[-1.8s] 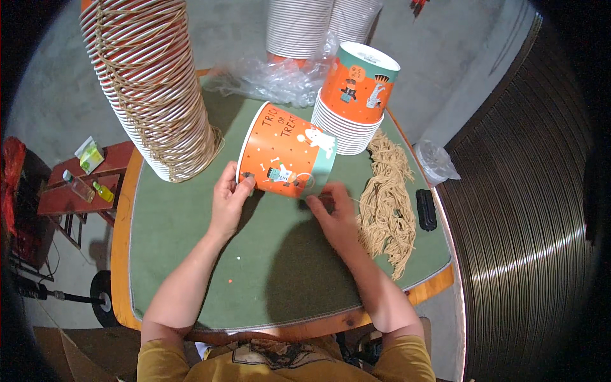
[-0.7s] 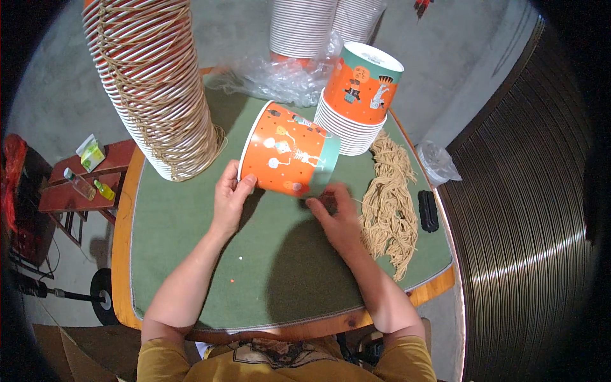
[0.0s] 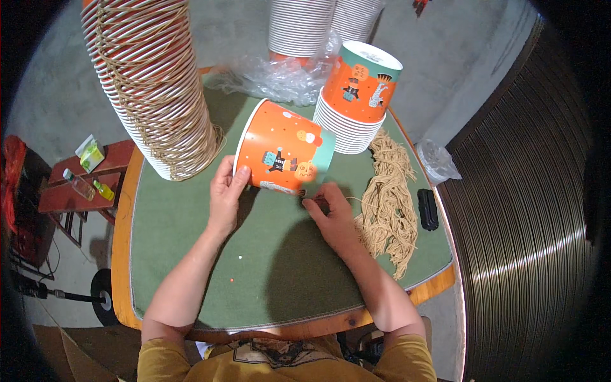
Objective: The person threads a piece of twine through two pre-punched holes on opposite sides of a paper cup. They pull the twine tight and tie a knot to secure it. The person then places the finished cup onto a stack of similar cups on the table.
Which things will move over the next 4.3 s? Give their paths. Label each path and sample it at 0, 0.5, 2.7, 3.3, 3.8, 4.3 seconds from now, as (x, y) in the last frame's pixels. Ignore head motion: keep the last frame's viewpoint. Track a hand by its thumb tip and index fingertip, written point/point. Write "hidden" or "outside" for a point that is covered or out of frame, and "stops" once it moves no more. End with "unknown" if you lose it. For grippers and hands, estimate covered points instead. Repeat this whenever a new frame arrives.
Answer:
orange Halloween paper cup: (284, 149) (267, 118) (300, 80) (300, 105) (295, 110) (302, 92)
left hand: (245, 166)/(250, 163) (203, 104)/(219, 104) (290, 138)/(300, 131) (292, 173)/(255, 68) (259, 139)/(228, 96) (265, 159)/(209, 61)
right hand: (307, 203)/(315, 195) (307, 157)/(314, 144) (391, 88)/(365, 79) (350, 121)/(339, 108) (350, 121)/(364, 83) (381, 114)/(364, 82)

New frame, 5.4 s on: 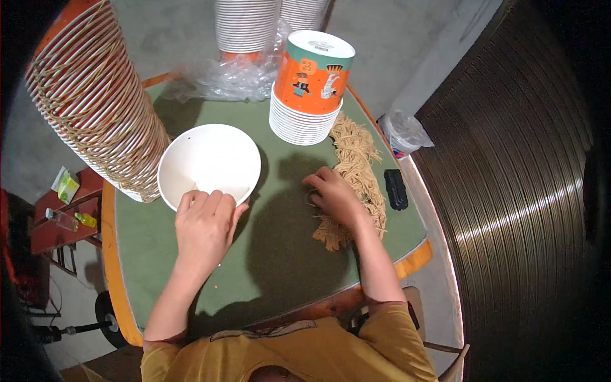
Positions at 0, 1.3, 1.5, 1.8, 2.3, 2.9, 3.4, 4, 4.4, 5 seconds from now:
piece of tan twine: (312, 199) (236, 207) (238, 202) (226, 197) (228, 193) (230, 192) (228, 193) (234, 196) (261, 210) (253, 203)
left hand: (240, 208)/(225, 214) (225, 206)/(230, 214) (218, 196)/(223, 213) (218, 195)/(218, 204) (220, 198)/(215, 200) (221, 196)/(214, 196) (219, 189)/(222, 201) (228, 202)/(220, 197) (217, 215)/(223, 199) (213, 201)/(224, 181)
right hand: (313, 195)/(309, 183) (245, 205)/(251, 193) (249, 202)/(256, 190) (233, 202)/(238, 193) (236, 195)/(242, 191) (239, 193)/(243, 191) (238, 196)/(240, 192) (241, 196)/(246, 193) (248, 210)/(255, 204) (236, 194)/(244, 190)

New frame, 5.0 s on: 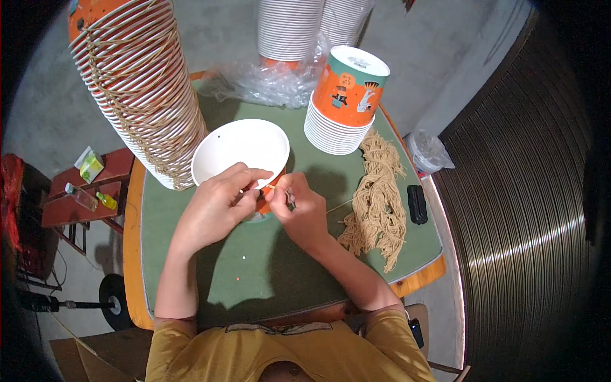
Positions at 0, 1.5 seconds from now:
orange Halloween paper cup: (243, 161) (246, 181)
left hand: (253, 193)/(266, 177) (282, 204)/(276, 203)
right hand: (274, 190)/(282, 187) (293, 196)/(293, 208)

